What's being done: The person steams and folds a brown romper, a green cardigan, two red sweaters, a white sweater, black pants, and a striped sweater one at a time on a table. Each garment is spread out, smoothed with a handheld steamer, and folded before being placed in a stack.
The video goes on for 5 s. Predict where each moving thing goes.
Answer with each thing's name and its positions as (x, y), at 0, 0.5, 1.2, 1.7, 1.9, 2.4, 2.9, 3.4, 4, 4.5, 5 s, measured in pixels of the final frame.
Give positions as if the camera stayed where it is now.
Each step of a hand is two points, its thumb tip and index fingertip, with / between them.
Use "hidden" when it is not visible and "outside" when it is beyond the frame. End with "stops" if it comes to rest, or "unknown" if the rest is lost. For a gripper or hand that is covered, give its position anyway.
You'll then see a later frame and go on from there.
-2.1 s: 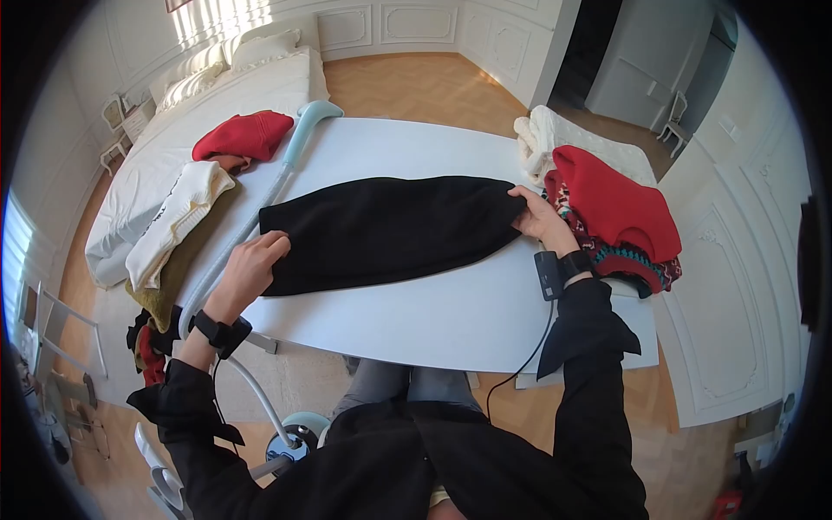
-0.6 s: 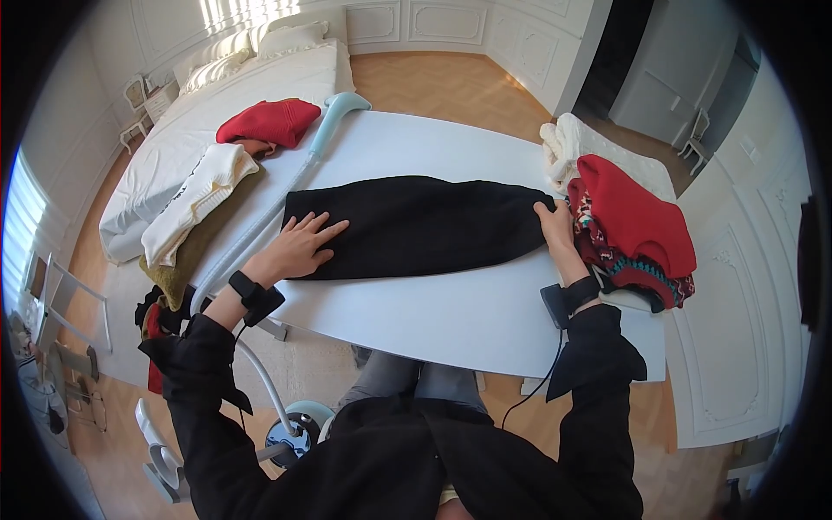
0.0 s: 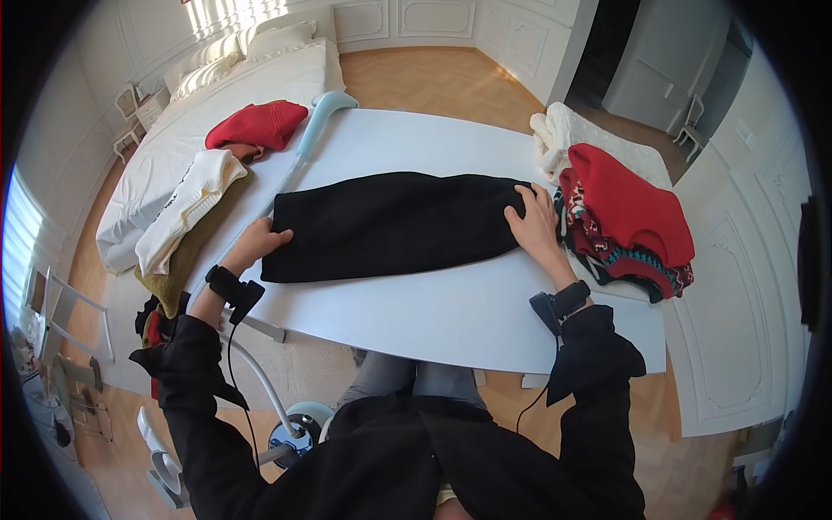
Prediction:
black pants: (400, 224) (400, 224) (397, 226) (401, 228) (400, 228) (408, 218) (468, 187) (482, 187) (492, 202) (491, 206) (481, 194)
left hand: (291, 234)/(277, 234) (285, 211)/(294, 220) (291, 221)/(294, 223) (291, 241)/(291, 224) (290, 223)/(292, 215) (391, 141)/(395, 131) (528, 163)/(512, 147) (562, 221)/(554, 179) (502, 197)/(493, 178) (504, 203)/(493, 189) (524, 243)/(502, 201)
right hand: (510, 210)/(520, 187) (523, 200)/(527, 188) (526, 206)/(534, 192) (412, 242)/(404, 216) (415, 242)/(407, 218) (419, 243)/(412, 213) (426, 241)/(431, 219) (452, 239)/(452, 216) (438, 213)/(447, 186) (440, 217)/(445, 188) (445, 234)/(446, 209)

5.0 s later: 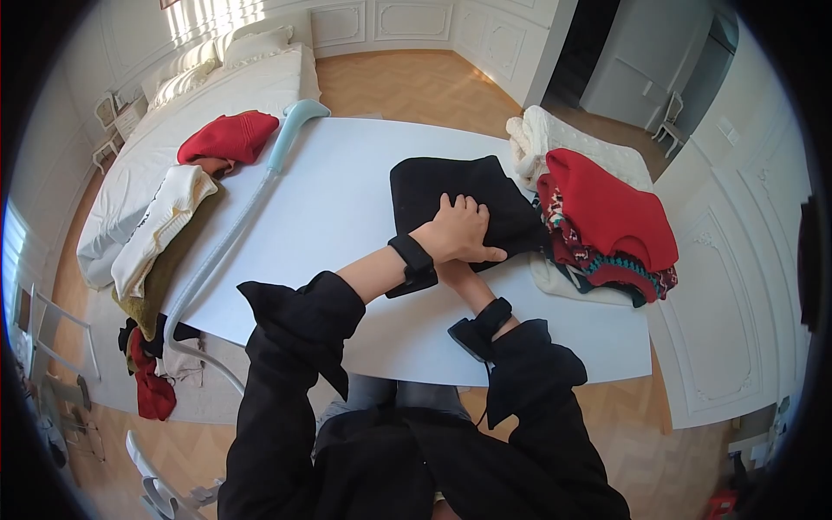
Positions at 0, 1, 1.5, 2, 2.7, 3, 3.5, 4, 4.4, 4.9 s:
black pants: (455, 205) (459, 208) (460, 205) (466, 205) (463, 203) (470, 203) (457, 197) (367, 158) (334, 208) (280, 193)
left hand: (501, 256)/(477, 212) (478, 248)/(475, 233) (479, 239)/(475, 232) (478, 227)/(472, 214) (476, 253)/(473, 223) (475, 232)/(471, 213) (471, 219)/(470, 202) (334, 149)/(351, 147) (292, 177)/(317, 190) (270, 171)/(272, 159)
right hand: (419, 248)/(419, 221) (422, 255)/(422, 229) (416, 252)/(415, 232) (416, 243)/(415, 231) (417, 262)/(416, 238) (420, 248)/(418, 240) (428, 255)/(423, 250) (448, 235)/(437, 221) (445, 237)/(433, 229) (442, 238)/(431, 234)

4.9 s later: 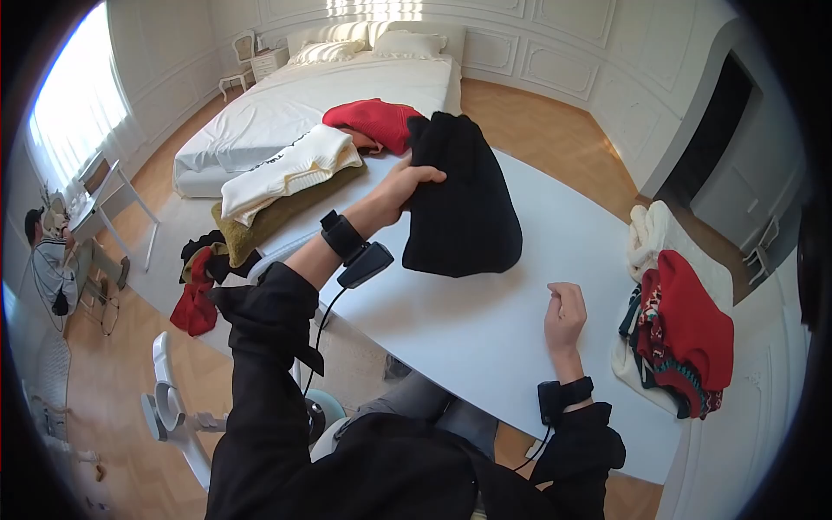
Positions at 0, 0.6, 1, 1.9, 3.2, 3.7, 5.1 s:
black pants: (460, 201) (389, 95) (377, 71) (397, 102) (388, 106) stops
red knit sweater: (695, 316) (695, 316) (695, 316) (695, 316) (609, 344) (534, 335) (531, 274)
left hand: (442, 174)/(442, 164) (359, 71)/(366, 76) (353, 71)/(359, 75) (401, 122)/(389, 98) (533, 311)/(576, 261) (492, 236)/(498, 228) (441, 113)/(474, 119)
right hand: (560, 295)/(554, 288) (557, 293)/(551, 289) (554, 291)/(549, 287) (555, 295)/(551, 288) (553, 308)/(556, 304) (502, 417)/(529, 347) (646, 295)/(637, 284)

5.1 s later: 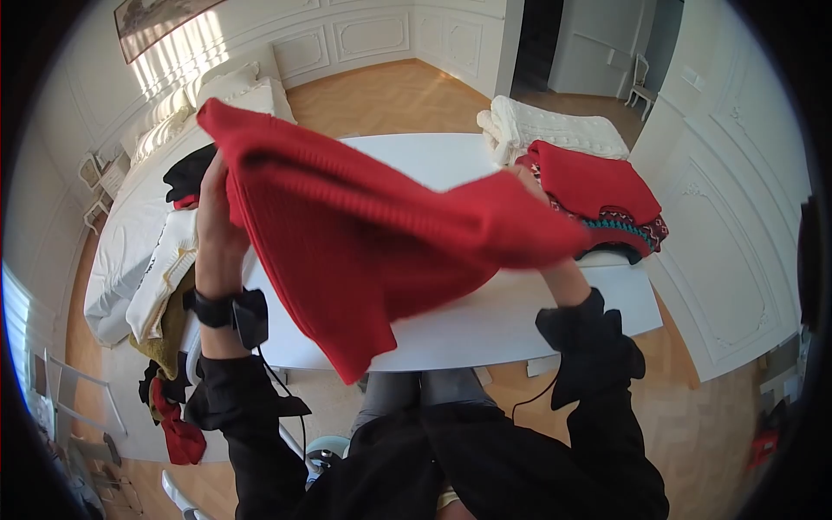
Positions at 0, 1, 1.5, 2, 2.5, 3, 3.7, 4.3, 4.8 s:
red knit sweater: (370, 234) (417, 255) (418, 254) (415, 258) (410, 255) stops
light blue handheld steamer: (277, 155) (277, 155) (277, 155) (277, 155) (277, 155) (277, 155) (277, 152) (277, 150) (300, 124)
left hand: (225, 152)/(254, 138) (329, 264)/(317, 268) (371, 282)/(374, 248) (366, 278)/(366, 249) (363, 280)/(364, 252) (367, 233)/(358, 210) (293, 179)/(281, 167) (281, 167)/(268, 163) (287, 161)/(271, 150)
right hand: (504, 183)/(492, 179) (425, 270)/(415, 245) (468, 137)/(466, 145) (409, 218)/(406, 209) (479, 152)/(488, 124) (422, 233)/(417, 207) (432, 214)/(426, 200) stops

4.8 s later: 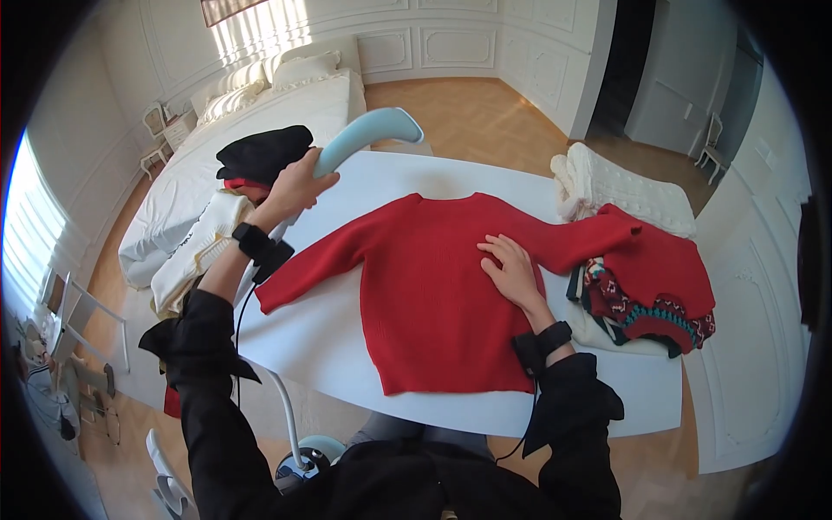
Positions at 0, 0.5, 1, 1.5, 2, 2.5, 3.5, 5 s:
light blue handheld steamer: (364, 133) (405, 244) (432, 220) (463, 202) (436, 215) (398, 230) (468, 257) (435, 275)
left hand: (338, 176)/(325, 159) (369, 289)/(357, 261) (408, 261)/(389, 242) (445, 241)/(425, 221) (410, 255)/(391, 236) (364, 277)/(350, 255) (427, 301)/(415, 275) (385, 322)/(377, 295)
right hand: (486, 262)/(481, 247) (497, 275)/(491, 261) (512, 302)/(508, 288) (513, 302)/(508, 288) (514, 302)/(509, 288) (514, 302)/(509, 288) (543, 289)/(541, 277) (541, 292)/(540, 279)

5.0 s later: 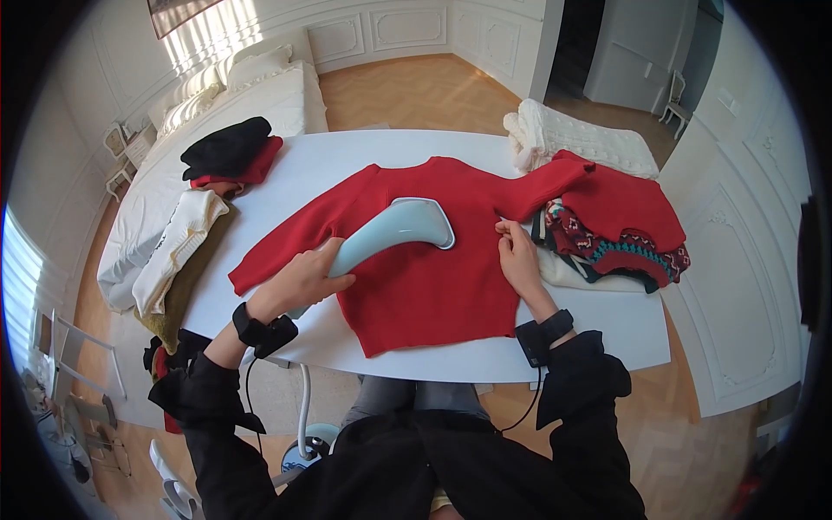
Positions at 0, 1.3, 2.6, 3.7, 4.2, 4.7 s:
light blue handheld steamer: (395, 227) (379, 228) stops
left hand: (354, 279)/(343, 256) (336, 282)/(329, 253) (339, 277)/(328, 253) (332, 283)/(325, 254) stops

